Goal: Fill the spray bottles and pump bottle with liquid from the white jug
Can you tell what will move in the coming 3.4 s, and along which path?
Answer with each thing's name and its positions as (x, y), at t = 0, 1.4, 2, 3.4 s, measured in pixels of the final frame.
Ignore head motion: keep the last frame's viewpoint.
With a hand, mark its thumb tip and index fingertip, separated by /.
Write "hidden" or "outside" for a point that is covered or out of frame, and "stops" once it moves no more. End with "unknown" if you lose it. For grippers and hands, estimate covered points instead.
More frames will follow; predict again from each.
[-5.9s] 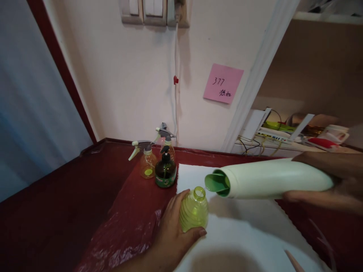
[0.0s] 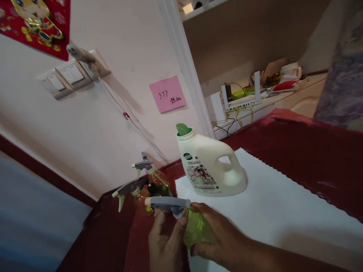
yellow ribbed spray bottle: (196, 229) (196, 240) stops
left hand: (185, 212)/(180, 203) (189, 219)/(183, 204) (188, 218)/(178, 203) (183, 215)/(183, 203)
right hand: (196, 253)/(187, 207) (181, 207)/(179, 211) stops

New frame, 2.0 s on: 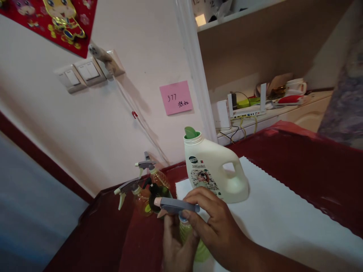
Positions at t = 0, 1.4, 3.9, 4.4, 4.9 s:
yellow ribbed spray bottle: (197, 243) (197, 243) (268, 146) (271, 147) (271, 147)
gray and peach spray head: (178, 206) (178, 206) (269, 122) stops
right hand: (187, 210)/(183, 212) (187, 208)/(183, 211) (263, 141)/(268, 140) (271, 142)/(281, 135) (236, 211)/(232, 200)

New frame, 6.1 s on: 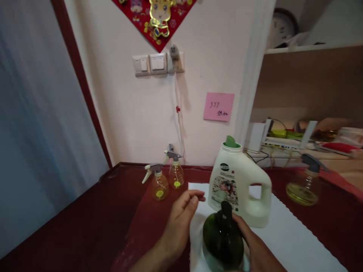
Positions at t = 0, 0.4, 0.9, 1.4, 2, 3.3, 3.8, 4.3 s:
dark green pump bottle: (223, 242) (235, 254) (236, 253) (235, 254) (234, 253) (231, 256) (230, 249) (230, 249)
black pump head: (226, 213) (244, 225) (240, 218) (231, 225) (232, 204) (149, 215) (151, 221) (153, 230)
left hand: (196, 195)/(202, 195) (234, 237)/(238, 222) outside/(229, 219) (221, 251)/(218, 228) (231, 226)/(222, 207) (141, 218)/(148, 213) unknown
right hand: (221, 266)/(217, 211) outside/(215, 217) outside/(218, 223) outside/(216, 224) outside/(218, 223) outside/(218, 221) (266, 227)/(257, 199) (254, 174)/(252, 178)

